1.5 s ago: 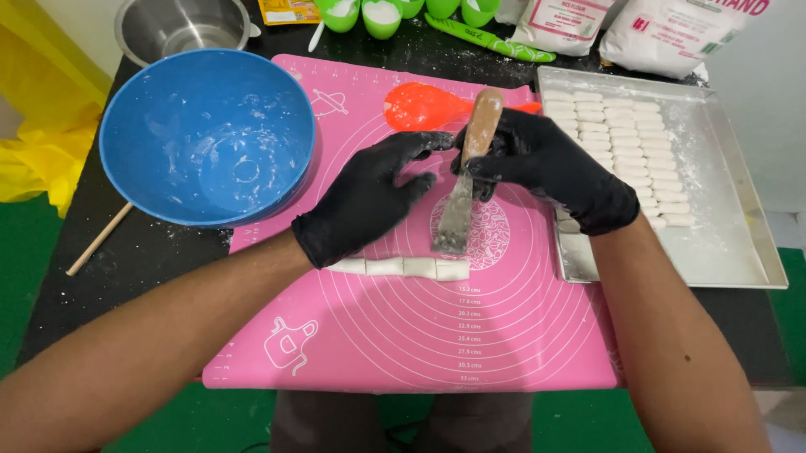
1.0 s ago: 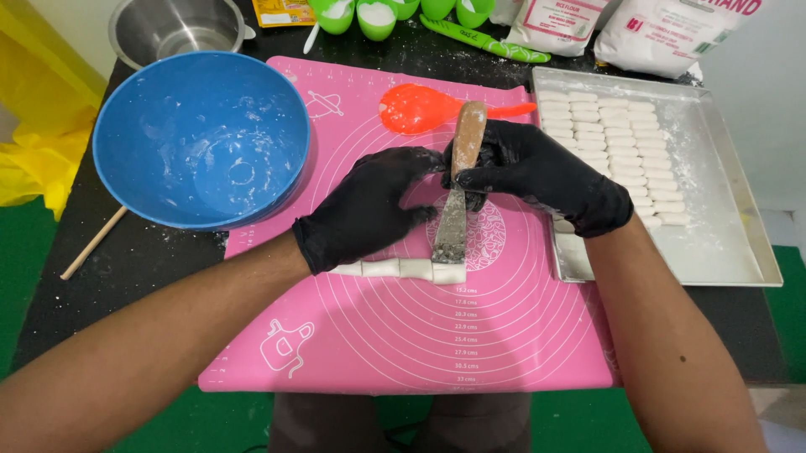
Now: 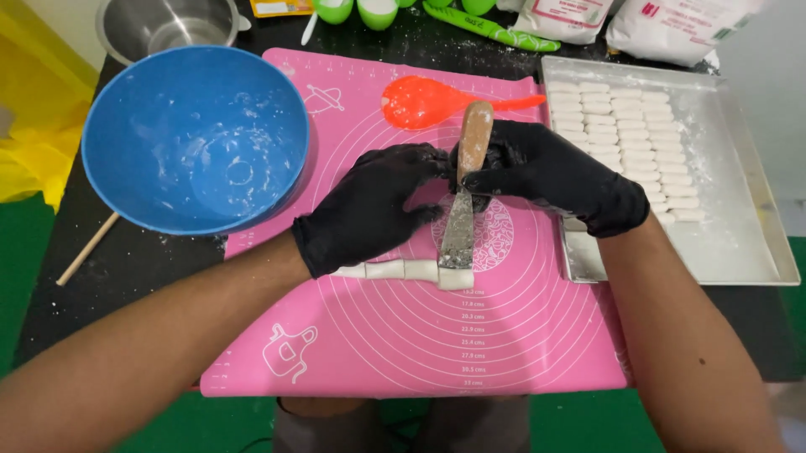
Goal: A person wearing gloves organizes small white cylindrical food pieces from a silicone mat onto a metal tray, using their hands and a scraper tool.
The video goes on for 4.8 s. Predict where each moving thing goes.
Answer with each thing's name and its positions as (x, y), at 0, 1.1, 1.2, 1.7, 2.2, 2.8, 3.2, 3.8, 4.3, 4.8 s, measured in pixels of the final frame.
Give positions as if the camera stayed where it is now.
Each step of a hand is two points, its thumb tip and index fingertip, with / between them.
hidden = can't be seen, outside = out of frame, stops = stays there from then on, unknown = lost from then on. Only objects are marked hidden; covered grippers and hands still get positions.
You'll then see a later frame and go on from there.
metal scraper with wooden handle: (465, 189) (464, 199) (463, 198) (463, 198) (464, 200) (461, 203) (467, 210) (473, 192) (475, 207) (509, 103)
small white dough piece: (456, 279) (457, 286) (457, 286) (456, 287) (458, 287) (455, 291) (458, 296) (464, 302) (464, 323) (446, 176)
left hand: (442, 212)/(450, 174) (446, 211)/(452, 176) (444, 211)/(452, 175) (446, 213)/(455, 177) (449, 212)/(452, 175) (448, 212)/(451, 178) (462, 179)/(418, 73) (484, 322)/(553, 262) (486, 345)/(554, 283) (460, 187)/(408, 77)
right hand: (461, 189)/(460, 166) (463, 196)/(458, 179) (464, 196)/(456, 174) (463, 193)/(452, 167) (460, 192)/(450, 167) (462, 201)/(449, 174) (468, 202)/(460, 193) (488, 197)/(460, 186) (485, 211)/(457, 214) (521, 91)/(511, 86)

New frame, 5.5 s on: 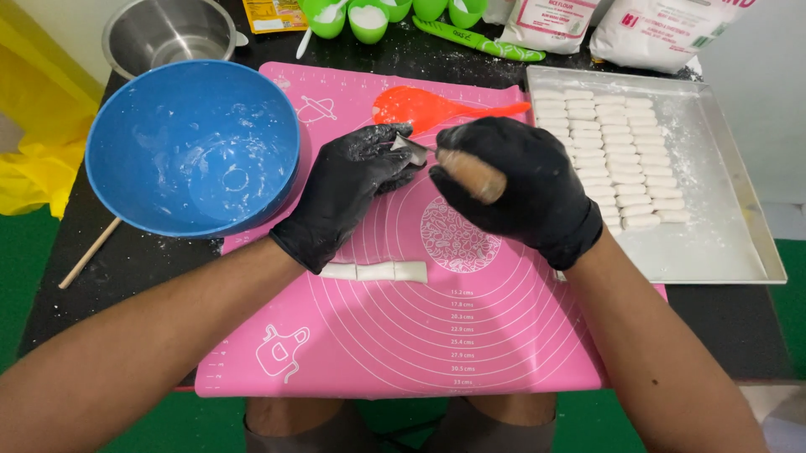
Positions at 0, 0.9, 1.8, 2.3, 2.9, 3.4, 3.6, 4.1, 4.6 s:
metal scraper with wooden handle: (443, 157) (485, 141) (489, 101) stops
small white dough piece: (408, 150) (418, 150) (427, 157) (436, 160) (441, 165) (444, 165) (442, 164) (437, 155) (435, 150)
left hand: (414, 160)/(421, 146) (418, 144)/(423, 140) (430, 162)/(411, 99) (423, 154)/(416, 112) (430, 163)/(426, 125) (433, 164)/(429, 126) (429, 160)/(422, 120) (431, 160)/(418, 111) (417, 147)/(407, 100)
right hand: (435, 169)/(439, 157) (504, 153)/(473, 135) (426, 173)/(428, 143) (425, 177)/(432, 141) (422, 178)/(427, 152) (423, 180)/(428, 154) (420, 183)/(424, 149) (429, 169)/(435, 137) (434, 162)/(437, 130)

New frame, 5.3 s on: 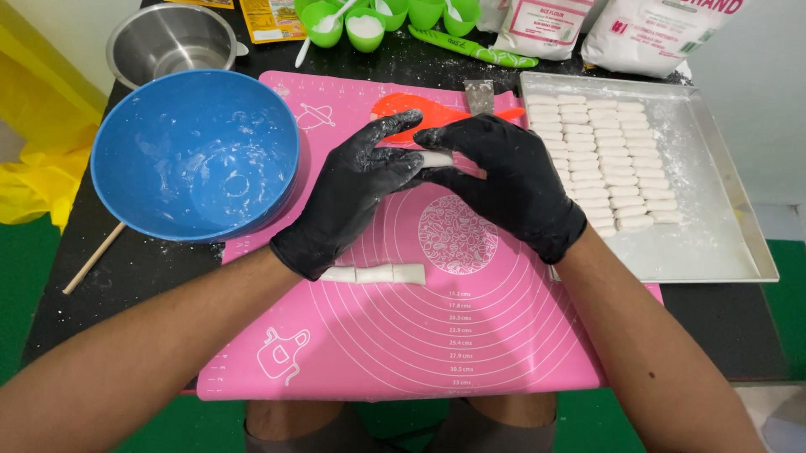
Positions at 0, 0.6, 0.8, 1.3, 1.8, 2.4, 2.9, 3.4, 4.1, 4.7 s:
left hand: (417, 158)/(408, 118) (419, 152)/(413, 121) (417, 149)/(409, 121) (421, 153)/(408, 120) (422, 157)/(410, 118) (430, 166)/(422, 125) (434, 170)/(425, 125) (423, 149)/(414, 115) (417, 152)/(402, 104) (420, 150)/(403, 99)
right hand: (422, 175)/(429, 140) (422, 176)/(427, 139) (420, 177)/(427, 136) (434, 163)/(441, 126) (427, 170)/(436, 133) (415, 182)/(423, 150) (414, 181)/(420, 155) (417, 175)/(426, 141) (424, 166)/(429, 132) (429, 164)/(436, 130)

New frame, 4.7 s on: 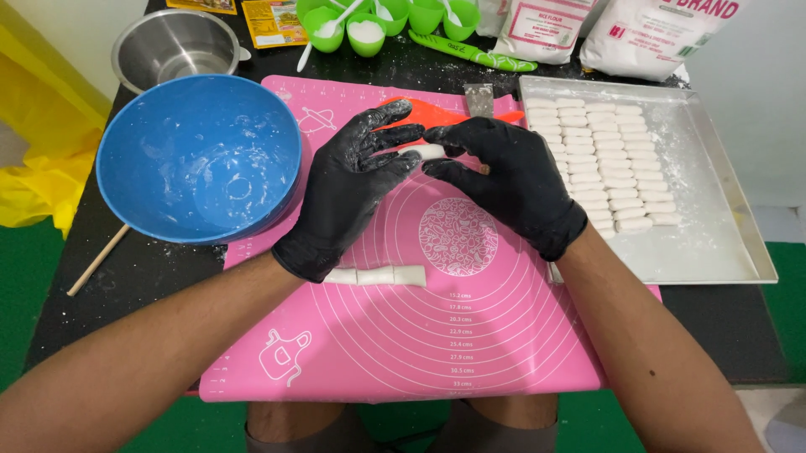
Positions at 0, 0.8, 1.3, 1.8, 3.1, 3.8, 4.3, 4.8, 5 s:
left hand: (419, 153)/(403, 103) (419, 154)/(407, 113) (413, 151)/(403, 108) (424, 159)/(412, 117) (421, 155)/(406, 111) (424, 161)/(411, 113) (423, 159)/(410, 119) stops

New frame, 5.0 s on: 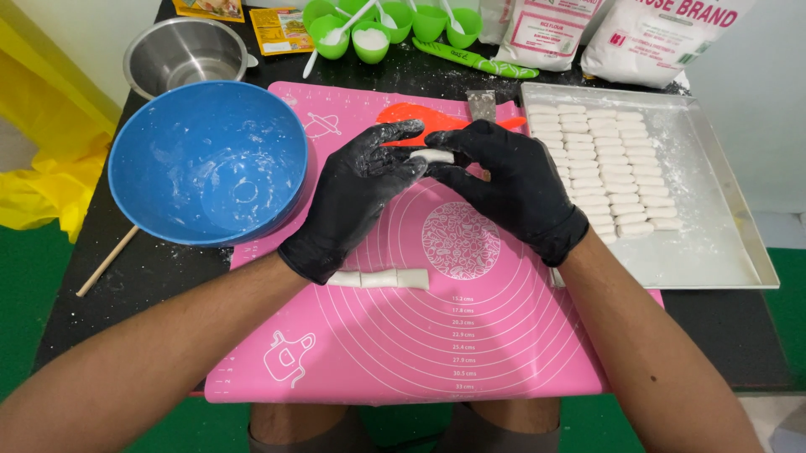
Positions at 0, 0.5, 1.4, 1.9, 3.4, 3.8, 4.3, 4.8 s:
right hand: (434, 172)/(435, 139) (430, 175)/(435, 142) (427, 178)/(431, 144) (424, 184)/(430, 145) (426, 177)/(428, 142) (426, 180)/(426, 140) (425, 180)/(427, 149) (422, 184)/(425, 152)

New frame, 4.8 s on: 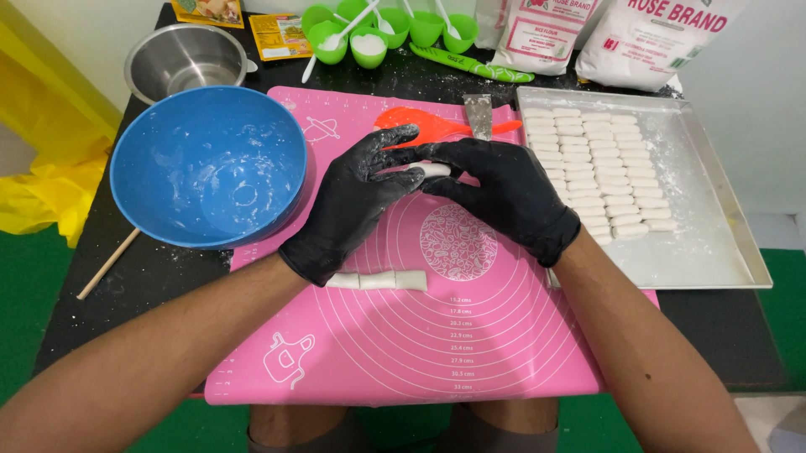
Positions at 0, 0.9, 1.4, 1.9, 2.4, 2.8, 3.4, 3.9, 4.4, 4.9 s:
small white dough piece: (429, 169) (435, 165) (433, 161) (430, 159) (434, 164) (428, 168) (412, 160) (412, 162) (427, 170) (429, 164)
left hand: (423, 170)/(411, 128) (414, 157)/(411, 130) (412, 158)/(403, 124) (423, 164)/(405, 116) (419, 168)/(406, 124) (428, 173)/(416, 131) (417, 165)/(409, 142) (421, 166)/(412, 139) (413, 158)/(409, 127) (422, 163)/(410, 117)
right hand: (420, 187)/(422, 156) (427, 181)/(431, 150) (422, 178)/(428, 144) (422, 174)/(431, 139) (429, 176)/(431, 148) (425, 182)/(427, 154) (426, 173)/(435, 145) (434, 165)/(438, 144) (424, 180)/(426, 156) (419, 179)/(422, 147)

